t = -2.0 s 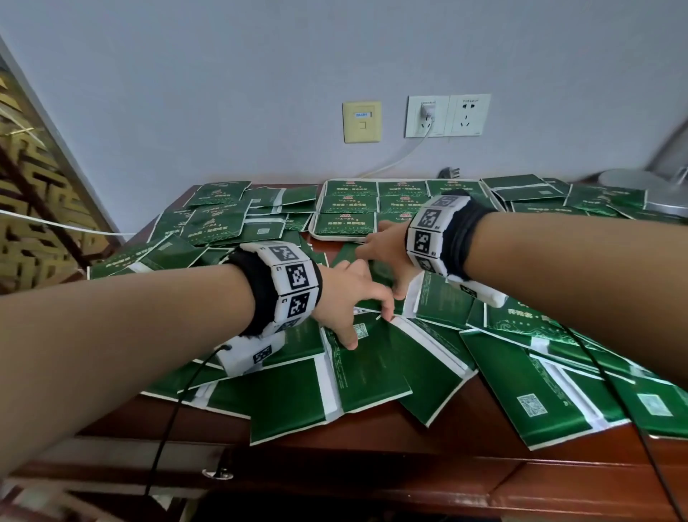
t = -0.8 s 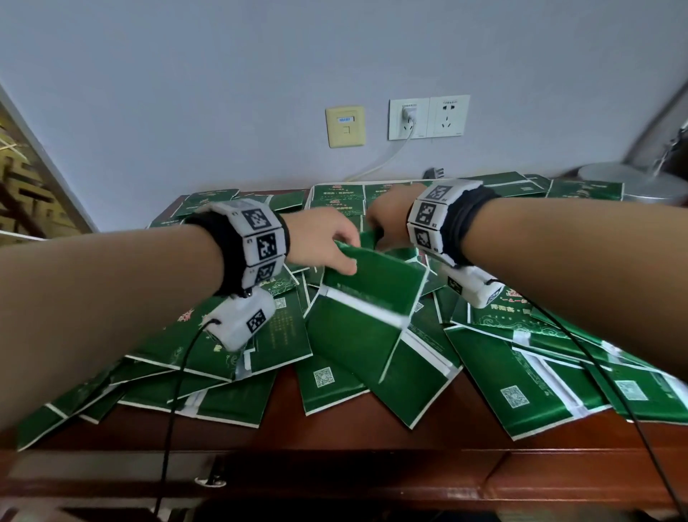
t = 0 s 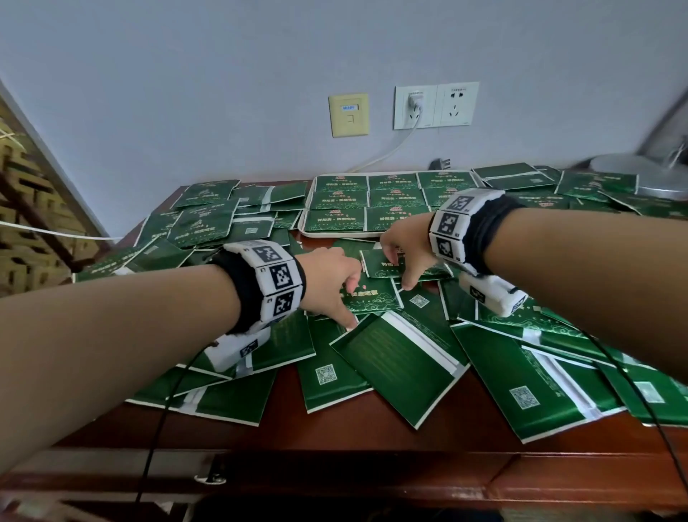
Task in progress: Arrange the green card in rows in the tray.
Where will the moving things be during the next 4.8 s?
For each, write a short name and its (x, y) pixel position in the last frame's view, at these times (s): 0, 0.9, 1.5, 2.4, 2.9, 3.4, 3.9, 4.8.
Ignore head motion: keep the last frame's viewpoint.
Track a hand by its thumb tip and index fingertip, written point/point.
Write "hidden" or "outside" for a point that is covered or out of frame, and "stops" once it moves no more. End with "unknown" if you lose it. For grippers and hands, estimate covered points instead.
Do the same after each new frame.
green card packet: (368, 296) (366, 245) (351, 207) (351, 219) (340, 215) stops
green card packet: (398, 264) (412, 219) (458, 196) (456, 219) (458, 216) stops
green card packet: (400, 364) (400, 364) (400, 364) (400, 364) (400, 364) (406, 363) (406, 359) (382, 268)
green card packet: (328, 371) (328, 371) (328, 371) (328, 371) (328, 371) (332, 359) (334, 359) (333, 254)
left hand: (358, 325)/(351, 292) (350, 270)/(351, 239) (338, 229)/(345, 205) (345, 229)/(357, 212) (339, 262)/(345, 245) (371, 329)/(388, 283) (376, 323)/(366, 291) (325, 265)/(313, 256)
right hand: (402, 286)/(396, 261) (444, 254)/(416, 194) (485, 220)/(459, 183) (484, 218)/(462, 203) (417, 251)/(425, 231) (393, 342)/(433, 311) (391, 341)/(423, 306) (379, 218)/(368, 210)

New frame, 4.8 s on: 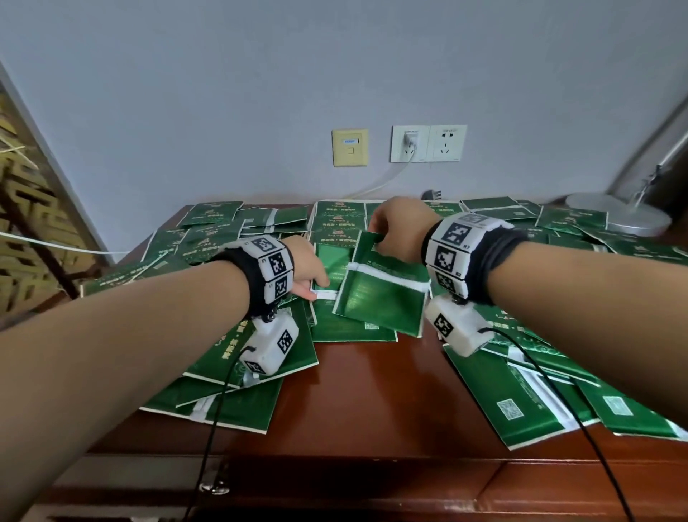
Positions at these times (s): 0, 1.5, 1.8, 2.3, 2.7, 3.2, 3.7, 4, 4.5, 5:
green card packet: (382, 288) (406, 259) (408, 239) (402, 202) (386, 214) (394, 220) stops
green card packet: (333, 274) (368, 258) (354, 236) (354, 207) (352, 214) (341, 218) stops
green card packet: (353, 326) (353, 326) (353, 326) (353, 326) (353, 326) (353, 326) (353, 326) (368, 297) stops
left hand: (328, 284)/(317, 276) (367, 291)/(354, 271) (350, 262)/(339, 243) (343, 222)/(342, 201) (343, 229)/(343, 211) (338, 219)/(344, 211) (326, 291)/(333, 277) (315, 343)/(330, 306) (316, 342)/(331, 315) (322, 334)/(332, 321)
right hand: (380, 242)/(369, 235) (422, 292)/(418, 270) (415, 267)/(414, 247) (418, 218)/(415, 207) (403, 222)/(396, 215) (382, 222)/(382, 217) (368, 282)/(381, 269) (365, 320)/(372, 275) (371, 323)/(372, 277) (371, 320)/(373, 281)

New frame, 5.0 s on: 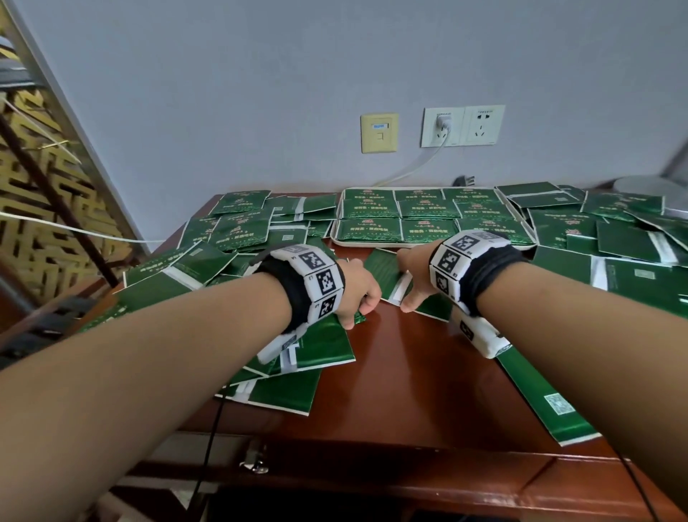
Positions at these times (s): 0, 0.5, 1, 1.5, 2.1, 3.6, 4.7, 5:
green card packet: (398, 285) (418, 289) (426, 283) (389, 288) (395, 297) (407, 285) (423, 176) (411, 182)
green card packet: (355, 314) (357, 296) (382, 253) (296, 276) (318, 311) (358, 276) (382, 175) (378, 182)
left hand: (356, 321)/(366, 309) (382, 287)/(382, 279) (402, 208)/(401, 203) (324, 228)/(335, 234) (335, 300)/(306, 254) (351, 310)/(348, 264) (373, 196)/(373, 168) (368, 196)/(376, 169)
right hand: (406, 308)/(406, 268) (414, 319)/(437, 288) (422, 309)/(440, 267) (393, 296)/(420, 270) (378, 285)/(366, 264) (408, 319)/(404, 260) (430, 197)/(434, 169) (418, 202)/(416, 176)

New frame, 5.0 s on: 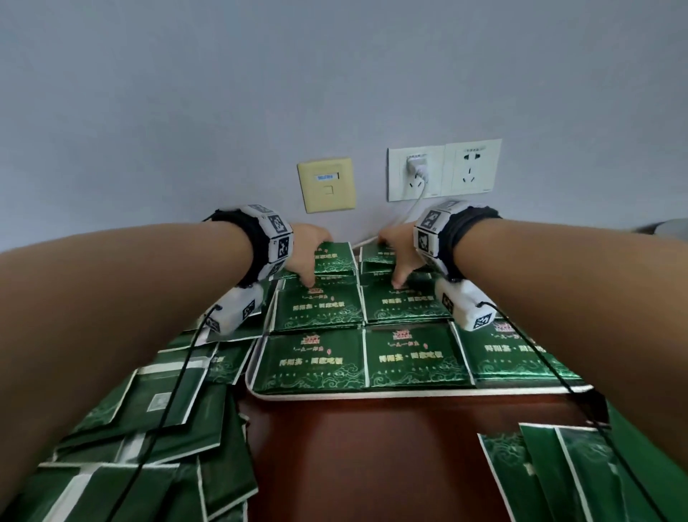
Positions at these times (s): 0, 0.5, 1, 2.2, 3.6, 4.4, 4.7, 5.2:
green card packet: (378, 256) (394, 270) stops
green card packet: (331, 258) (316, 270) stops
green card packet: hidden hidden outside outside outside outside outside (375, 518)
left hand: (314, 284)/(327, 238) (297, 282)/(327, 244) (205, 471)/(259, 406) outside (88, 484)/outside outside outside outside
right hand: (392, 289)/(385, 243) (389, 286)/(364, 257) (305, 459)/(311, 389) outside outside/(367, 486) outside/(358, 487) outside/(373, 464) outside/(343, 430)

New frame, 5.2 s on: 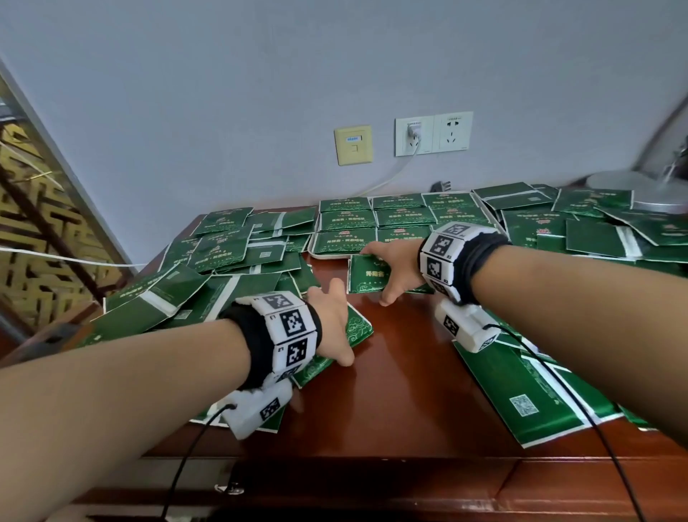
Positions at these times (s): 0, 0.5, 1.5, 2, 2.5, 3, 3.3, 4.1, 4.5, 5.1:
green card packet: (378, 274) (433, 224) (458, 176) (452, 181) (451, 198) stops
green card packet: (335, 339) (398, 264) (469, 208) (465, 207) (458, 213) stops
green card packet: (451, 320) (451, 320) (451, 320) (451, 320) (451, 320) (461, 306) (460, 303) (411, 311) (420, 314) (365, 316)
green card packet: (534, 390) (534, 390) (534, 390) (534, 390) (534, 390) (534, 390) (534, 390) (534, 390) (534, 390) (503, 373)
left hand: (346, 364)/(335, 308) (394, 299)/(382, 250) (458, 227)/(455, 199) (450, 217)/(445, 206) (422, 249)/(418, 237) (377, 299)/(382, 282) (352, 320)/(362, 292) (329, 315)/(341, 298) (412, 324)/(389, 286) (350, 337)/(367, 271)
right hand: (381, 306)/(364, 252) (439, 255)/(446, 211) (458, 197)/(471, 179) (454, 195)/(447, 178) (450, 233)/(442, 205) (452, 314)/(451, 283) (449, 311)/(431, 272) (391, 288)/(361, 261) (440, 317)/(424, 277) (432, 340)/(409, 261)

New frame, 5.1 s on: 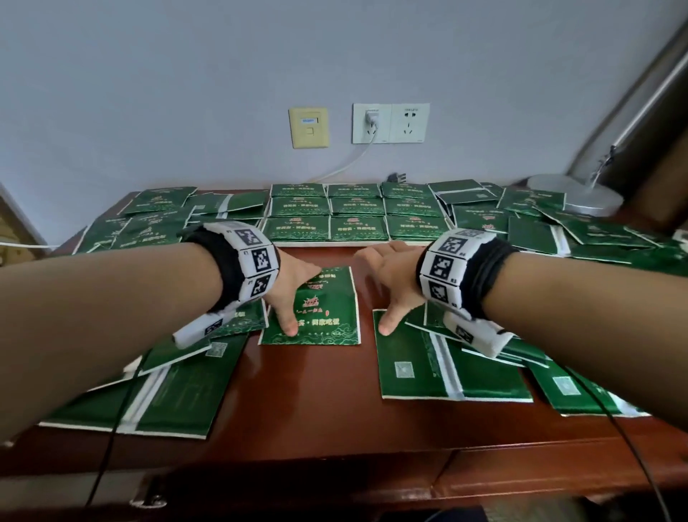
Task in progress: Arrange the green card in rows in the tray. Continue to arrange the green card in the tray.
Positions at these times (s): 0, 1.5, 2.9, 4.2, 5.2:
green card packet: (314, 307) (295, 272) (361, 223) (300, 229) (300, 229)
green card packet: (446, 364) (367, 296) (428, 210) (349, 224) (349, 224)
left hand: (296, 330)/(318, 260) (289, 255)/(298, 252) (355, 240)/(361, 199) (282, 263)/(289, 232) (203, 324)/(220, 265)
right hand: (379, 332)/(361, 251) (375, 329)/(356, 277) (442, 240)/(427, 192) (360, 272)/(344, 236) (255, 322)/(245, 285)

